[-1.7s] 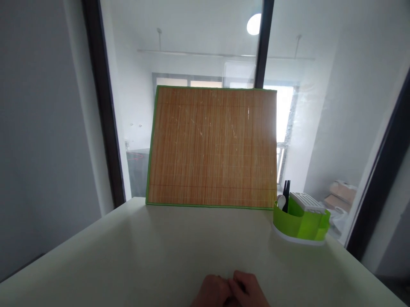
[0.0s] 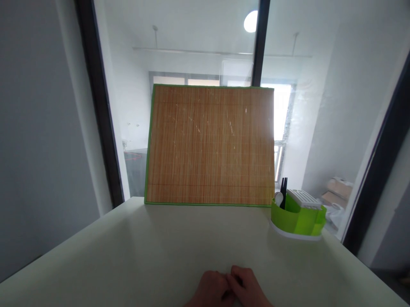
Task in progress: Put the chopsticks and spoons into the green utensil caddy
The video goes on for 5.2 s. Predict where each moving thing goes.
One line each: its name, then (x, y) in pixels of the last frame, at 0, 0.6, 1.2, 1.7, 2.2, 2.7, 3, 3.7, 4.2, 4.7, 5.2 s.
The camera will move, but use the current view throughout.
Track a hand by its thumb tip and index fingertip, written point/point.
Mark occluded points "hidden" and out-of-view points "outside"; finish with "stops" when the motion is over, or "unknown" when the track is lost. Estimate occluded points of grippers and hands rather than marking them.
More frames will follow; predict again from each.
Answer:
green utensil caddy: (298, 217) (298, 217) (298, 217) (298, 217) (298, 217) (296, 218) (286, 221) (241, 244) (237, 263) stops
bunch of white spoons: (279, 200) (279, 200) (279, 200) (279, 200) (279, 200) (279, 200) (265, 201) (215, 221) (208, 231) (210, 220) hidden
bunch of black chopsticks: (283, 197) (283, 197) (283, 197) (283, 197) (283, 197) (283, 197) (271, 199) (224, 216) (217, 224) stops
left hand: (231, 293)/(232, 294) (231, 294)/(232, 295) (232, 289)/(231, 294) (231, 283)/(224, 292) (231, 285)/(224, 293) (231, 279)/(224, 290) (231, 275)/(223, 287) (227, 267)/(221, 280) (210, 253)/(207, 262) (219, 222)/(208, 211) (216, 225)/(210, 216)
right hand: (228, 275)/(237, 286) (228, 276)/(237, 288) (230, 271)/(237, 286) (274, 240)/(273, 249) unknown

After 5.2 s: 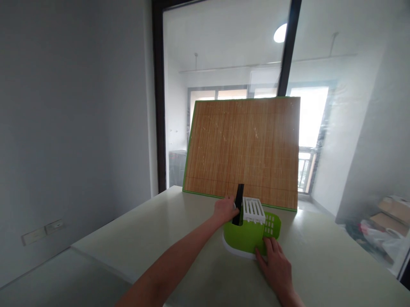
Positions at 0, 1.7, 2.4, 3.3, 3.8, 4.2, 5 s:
bunch of black chopsticks: (238, 210) (238, 210) (238, 210) (238, 209) (233, 209) (207, 209) (158, 208)
left hand: (237, 209)/(233, 202) (180, 228)/(180, 220) (177, 224)/(173, 223) (245, 191)/(243, 190) (240, 195)/(238, 203) unknown

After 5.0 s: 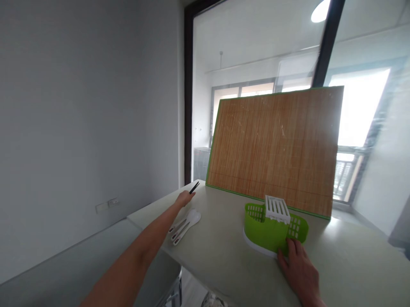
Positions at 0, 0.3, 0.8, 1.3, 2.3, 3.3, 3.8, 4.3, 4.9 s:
green utensil caddy: (274, 230) (274, 230) (273, 229) (273, 229) (275, 230) (210, 196) (191, 186) stops
bunch of black chopsticks: (187, 196) (166, 218) (166, 221) (166, 220) (170, 217) stops
left hand: (196, 192)/(193, 198) (180, 209)/(175, 212) (180, 211)/(177, 211) (180, 211)/(177, 210) (269, 232)/(263, 226) unknown
right hand: (283, 250)/(286, 241) (282, 250)/(286, 242) (282, 249)/(286, 241) (283, 249)/(285, 240) (284, 248)/(289, 236) (277, 251)/(272, 236) (274, 253)/(270, 243) (267, 260)/(265, 262) (267, 260)/(266, 264)

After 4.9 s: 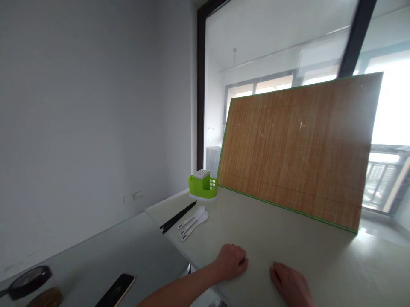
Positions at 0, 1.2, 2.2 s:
left hand: (246, 262)/(241, 263) (212, 195)/(210, 192) (197, 227)/(195, 216)

